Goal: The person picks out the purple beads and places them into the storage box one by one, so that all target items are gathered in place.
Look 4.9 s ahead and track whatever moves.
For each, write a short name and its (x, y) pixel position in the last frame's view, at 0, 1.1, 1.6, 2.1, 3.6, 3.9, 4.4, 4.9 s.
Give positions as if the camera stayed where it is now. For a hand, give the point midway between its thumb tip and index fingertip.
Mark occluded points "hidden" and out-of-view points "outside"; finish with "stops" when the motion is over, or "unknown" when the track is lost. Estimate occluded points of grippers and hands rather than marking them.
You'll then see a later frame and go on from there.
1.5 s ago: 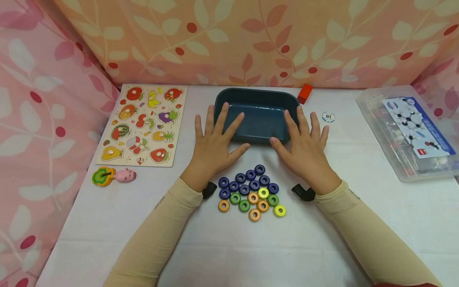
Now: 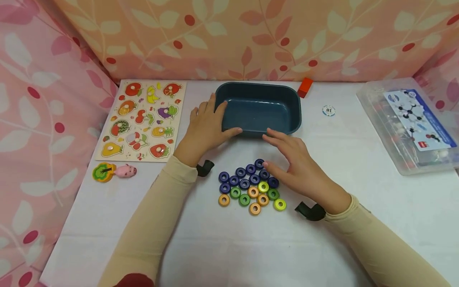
purple ring bead: (260, 163) (258, 162) (255, 141) (235, 100) (231, 103) stops
purple ring bead: (265, 175) (265, 175) (265, 175) (265, 175) (265, 175) (264, 176) (266, 161) (249, 99)
right hand: (263, 153) (257, 162) (254, 141) (236, 96) (263, 170) (263, 171) (265, 156) (251, 93)

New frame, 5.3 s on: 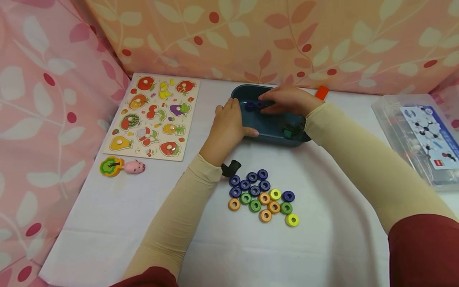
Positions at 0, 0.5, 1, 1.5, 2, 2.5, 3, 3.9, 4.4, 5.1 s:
purple ring bead: (288, 196) (288, 196) (288, 196) (288, 195) (286, 161) (268, 106) stops
purple ring bead: (263, 175) (263, 175) (263, 175) (263, 175) (263, 175) (263, 175) (263, 175) (263, 175) (262, 174) (278, 104)
right hand: (259, 99) (265, 95) (285, 175) (284, 197) (283, 160) (269, 100) (270, 99) (262, 171) (259, 175) (277, 99)

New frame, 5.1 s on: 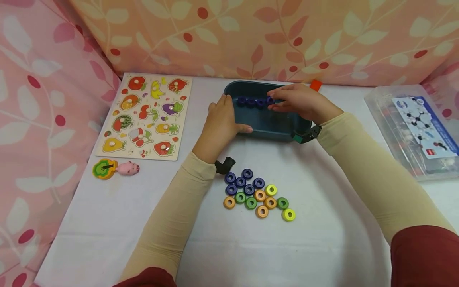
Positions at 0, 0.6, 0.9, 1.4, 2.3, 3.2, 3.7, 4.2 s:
purple ring bead: (247, 174) (247, 174) (247, 174) (247, 174) (263, 144) (242, 111) stops
right hand: (269, 95) (269, 97) (270, 97) (248, 164) (260, 140) (244, 103) (261, 161) (257, 185)

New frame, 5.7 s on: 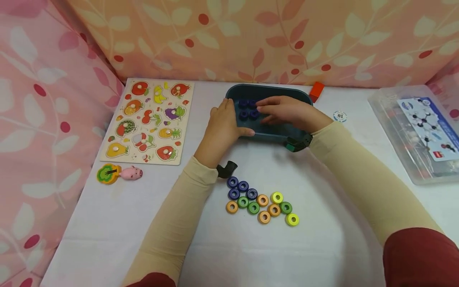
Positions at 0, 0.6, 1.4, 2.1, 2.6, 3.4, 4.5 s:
purple ring bead: (243, 187) (244, 186) (244, 182) (266, 116) (264, 115) (262, 110) (262, 110)
purple ring bead: (252, 194) (252, 194) (252, 194) (252, 194) (252, 194) (252, 194) (275, 122)
right hand: (257, 107) (245, 184) (242, 184) (265, 114) (262, 109) (253, 175) (271, 122)

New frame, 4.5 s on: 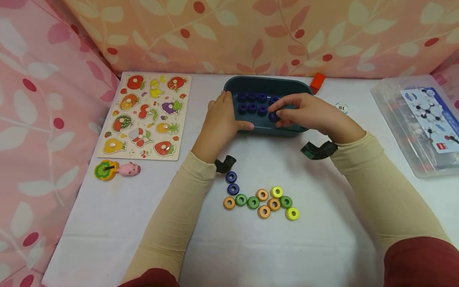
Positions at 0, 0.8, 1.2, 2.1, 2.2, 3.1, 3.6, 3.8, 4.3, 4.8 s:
purple ring bead: (274, 116) (266, 105) stops
purple ring bead: (231, 177) (231, 177) (231, 177) (236, 173) (241, 172) (276, 108) stops
purple ring bead: (233, 189) (233, 189) (233, 189) (233, 189) (233, 189) (233, 189) (233, 189) (233, 189) (234, 187) (257, 170)
right hand: (271, 116) (268, 100) (264, 126) (238, 170) (242, 167) (274, 102) (258, 139) (240, 178) (229, 190) (248, 172)

